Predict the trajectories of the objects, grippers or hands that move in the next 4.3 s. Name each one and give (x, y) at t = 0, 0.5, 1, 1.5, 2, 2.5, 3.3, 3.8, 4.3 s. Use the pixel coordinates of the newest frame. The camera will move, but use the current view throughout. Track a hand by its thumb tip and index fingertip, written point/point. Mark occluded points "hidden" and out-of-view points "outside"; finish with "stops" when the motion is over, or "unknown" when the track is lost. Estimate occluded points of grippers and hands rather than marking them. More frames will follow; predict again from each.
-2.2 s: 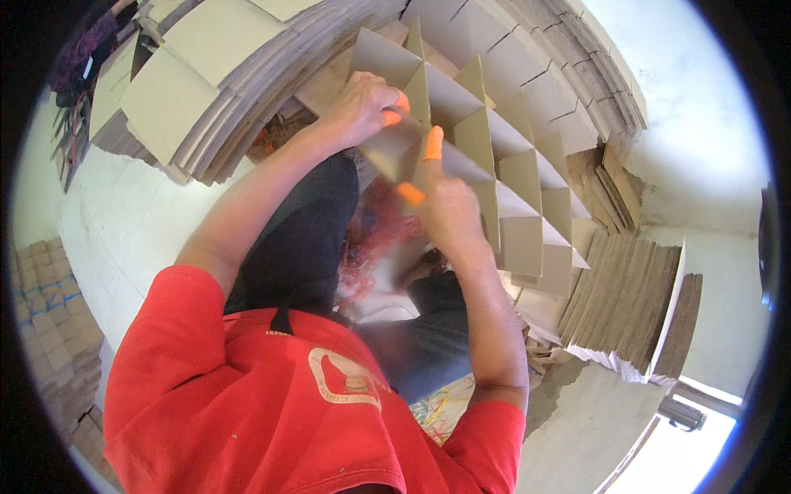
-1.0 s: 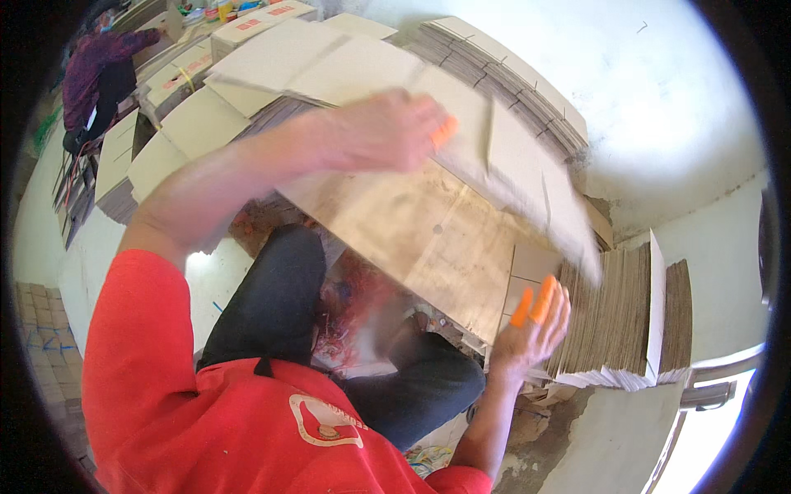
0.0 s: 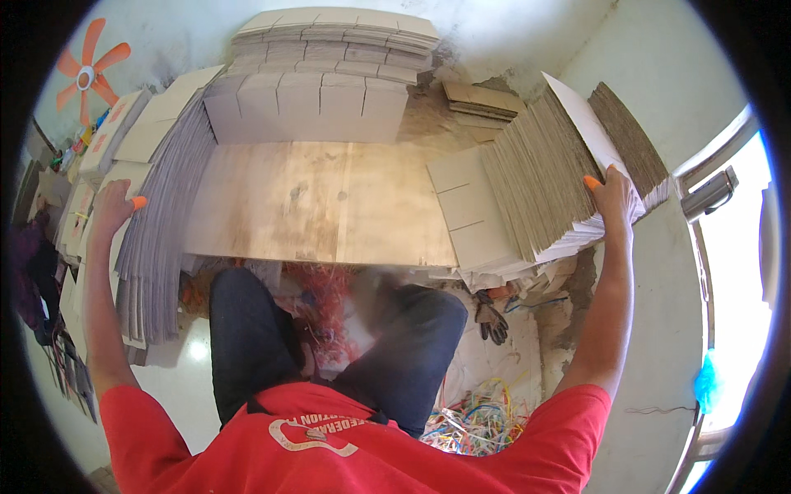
short slotted cardboard sheet: (587, 130) (555, 86) (315, 143) (438, 98) (430, 90) (415, 94) (402, 99) (410, 107) (402, 101)
long slotted cardboard strip: hidden hidden hidden (303, 116) (311, 114) (302, 132) (321, 141) (321, 151) (339, 162)
left hand: (130, 196)/(125, 185) (255, 209)/(252, 185) (280, 154)/(281, 152) (347, 108)/(350, 85) (343, 95)/(352, 89) (348, 125)/(351, 123) (369, 141)/(371, 136) (382, 157)/(384, 148) (340, 103)/(342, 85)
right hand: (594, 180)/(607, 173) (601, 142)/(605, 118) (365, 174)/(372, 138) (447, 142)/(473, 114) (436, 140)/(461, 111) (425, 143)/(442, 112) (419, 149)/(428, 115) (416, 168)/(423, 131) (411, 155)/(421, 137)

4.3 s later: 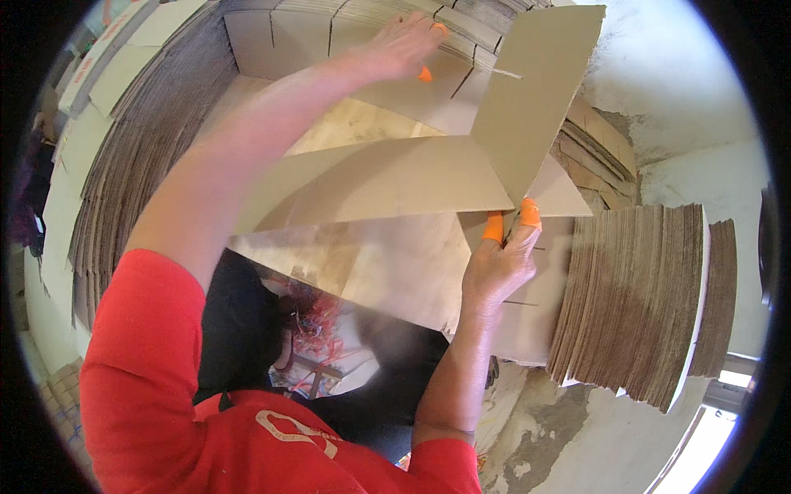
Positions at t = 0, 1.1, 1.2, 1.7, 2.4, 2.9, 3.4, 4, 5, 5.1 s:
short slotted cardboard sheet: (525, 117) (519, 124) (518, 126) (522, 141) (516, 192) (504, 194) (479, 212) (479, 211) (468, 234) (468, 234)
long slotted cardboard strip: (383, 179) (387, 199) (388, 201) (389, 228) (356, 300) (345, 310) (345, 300) (335, 303) (358, 237) (359, 237)
long slotted cardboard strip: (352, 56) (358, 67) (358, 68) (348, 80) (326, 143) (319, 146) (319, 179) (320, 150) (348, 139) (348, 139)
short slotted cardboard sheet: hidden hidden hidden hidden hidden hidden hidden (694, 343) (698, 300) (699, 297)
left hand: (421, 62)/(433, 38) (434, 61)/(438, 59) (435, 62)/(440, 61) (447, 83)/(455, 82) (440, 134)/(451, 134) (427, 144)/(436, 143) (413, 159)/(415, 156) (411, 157)/(418, 158) (299, 225)/(306, 207) (299, 225)/(306, 206)
right hand: (499, 209)/(528, 194) (502, 223)/(533, 202) (498, 229)/(529, 204) (512, 260)/(545, 218) (489, 327)/(534, 289) (494, 335)/(531, 292) (481, 319)/(510, 271) (477, 326)/(505, 276) (671, 342)/(695, 346) (672, 347)/(687, 352)

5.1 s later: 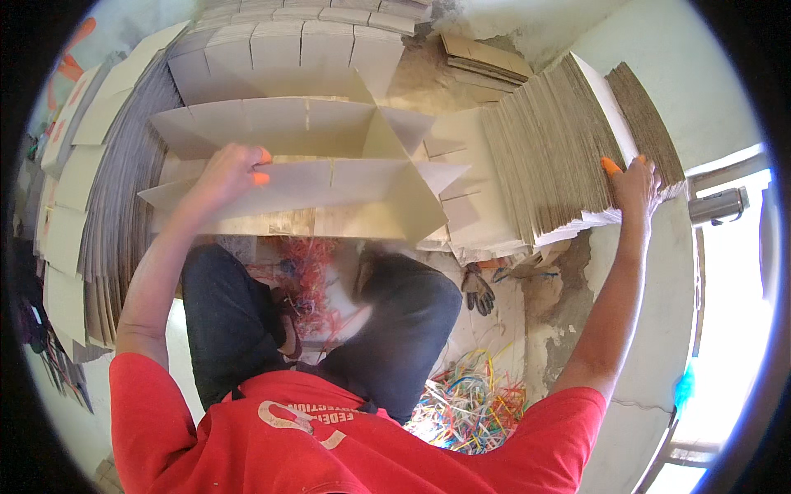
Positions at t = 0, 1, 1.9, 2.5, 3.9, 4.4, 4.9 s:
long slotted cardboard strip: (309, 183) (270, 190) (278, 185) (272, 184) (295, 188) (292, 192) (271, 197)
short slotted cardboard sheet: (606, 111) (431, 81) (362, 115) (337, 127) (346, 170) stops
short slotted cardboard sheet: hidden (587, 115) (587, 115) (587, 115) (601, 112) (595, 103) (493, 22)
left hand: (262, 179)/(263, 165) (282, 177)/(284, 161) (291, 163)/(291, 154) (295, 159)/(296, 150) (290, 178)/(286, 163) (280, 184)/(281, 160) (245, 183)/(245, 164)
right hand: (611, 162)/(629, 163) (532, 111)/(545, 70) (421, 121)/(427, 83) (371, 144)/(370, 96) (587, 152)/(622, 141) (625, 156)/(636, 163) (557, 70)/(596, 20)

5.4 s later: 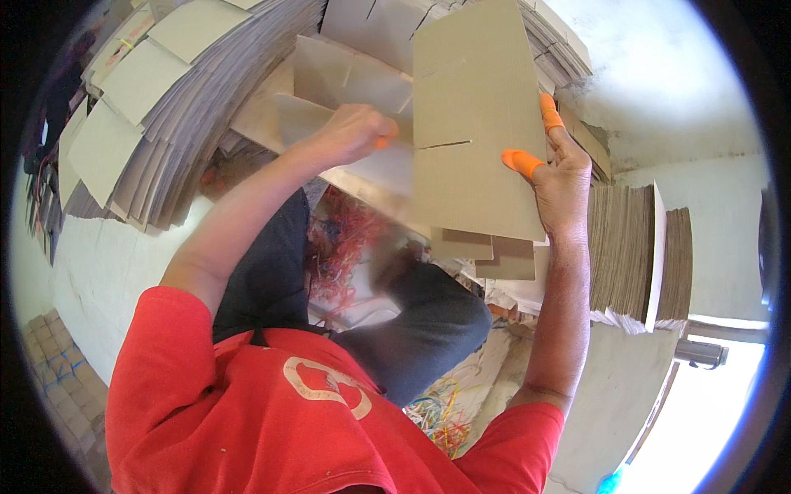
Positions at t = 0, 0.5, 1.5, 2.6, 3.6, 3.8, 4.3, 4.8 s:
short slotted cardboard sheet: (507, 257) (507, 257) (507, 257) (507, 257) (507, 257) (507, 257) (507, 257) (505, 178)
long slotted cardboard strip: (383, 161) (382, 161) (422, 171) (354, 150) (340, 150) (338, 148) (342, 142) (401, 159)
long slotted cardboard strip: (383, 89) (383, 89) (383, 89) (383, 89) (383, 89) (383, 89) (383, 89) (405, 105)
short slotted cardboard sheet: (463, 245) (463, 245) (463, 245) (463, 245) (463, 245) (463, 245) (463, 245) (471, 175)
short slotted cardboard sheet: (480, 123) (436, 131) (410, 208) (410, 208) (410, 208) (410, 208) (410, 208) (420, 162)
short slotted cardboard sheet: (658, 253) (658, 253) (658, 241) (406, 74) (315, 76) (313, 84) (325, 106) (353, 138)
left hand: (382, 143)/(387, 136) (383, 140)/(392, 133) (375, 143)/(390, 119) (335, 125)/(341, 102) (339, 115)/(342, 109) (340, 113)/(342, 108) (342, 114)/(347, 104) (351, 132)/(389, 86)
right hand: (512, 157)/(540, 103) (459, 156)/(476, 101) (635, 278)/(657, 285) (494, 119)/(521, 68) (425, 86)/(436, 40) (409, 98)/(417, 52) (374, 134)/(382, 92) (506, 137)/(523, 131)

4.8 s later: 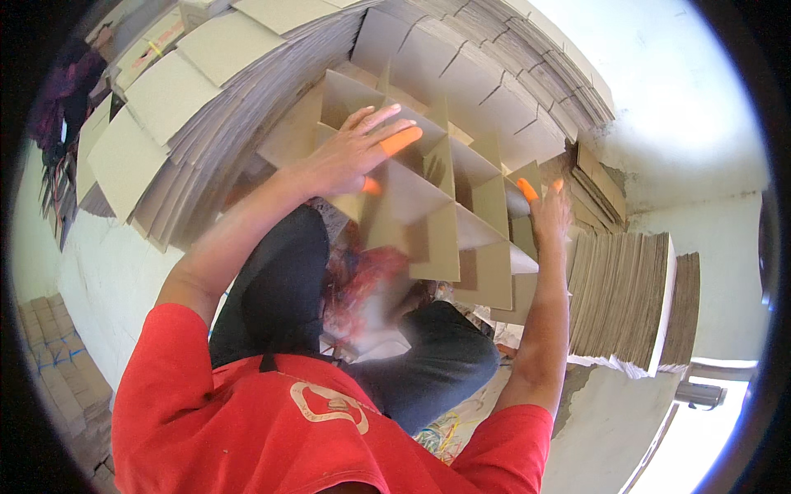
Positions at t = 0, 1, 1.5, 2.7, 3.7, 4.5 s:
short slotted cardboard sheet: (522, 228) outside hidden hidden hidden hidden
long slotted cardboard strip: (420, 200) (177, 61) hidden hidden hidden hidden
short slotted cardboard sheet: (664, 303) (664, 303) (664, 303) (667, 283) (548, 141) (594, 160)
left hand: (372, 171)/(413, 129) (245, 54)/(250, 23) (298, 69)/(318, 28) (345, 232)/(355, 219) (486, 137)/(483, 126) (499, 95)/(508, 92)
right hand: (523, 179)/(539, 173) (487, 295)/(507, 279) (463, 302)/(479, 292) (652, 328)/(654, 333) (549, 209)/(586, 198) (563, 216)/(603, 214)

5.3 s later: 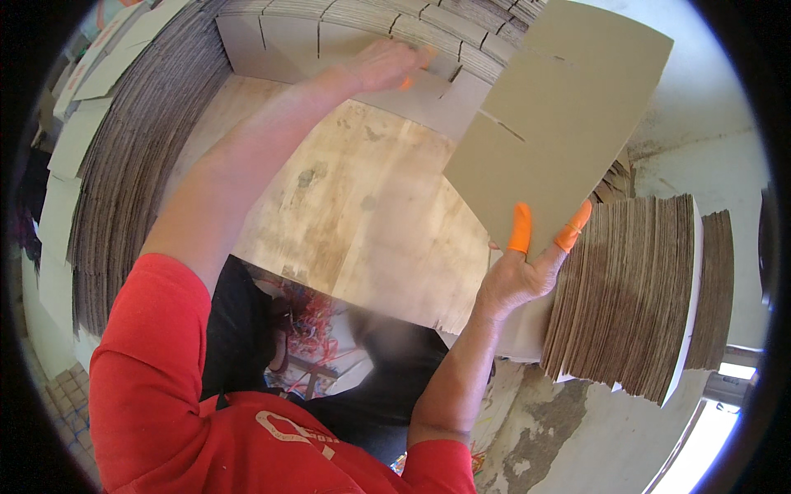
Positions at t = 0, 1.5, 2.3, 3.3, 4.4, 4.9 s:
short slotted cardboard sheet: (556, 123) (524, 127) (515, 123) (524, 117) (498, 140) (451, 231)
long slotted cardboard strip: (352, 68) (352, 113) (366, 146) (372, 219) (347, 283) (319, 336)
long slotted cardboard strip: hidden (354, 63) (354, 63) (352, 59) (315, 88) (306, 167)
left hand: (398, 76)/(412, 67) (422, 122)/(427, 124) (443, 192)/(449, 179) (407, 47)/(422, 38) (419, 95)/(432, 87) (387, 170)/(389, 160)
right hand: (522, 215)/(581, 204) (514, 214)/(563, 199) (501, 208)/(548, 179) (491, 221)/(542, 193) (491, 250)/(537, 206) (469, 301)/(494, 237)

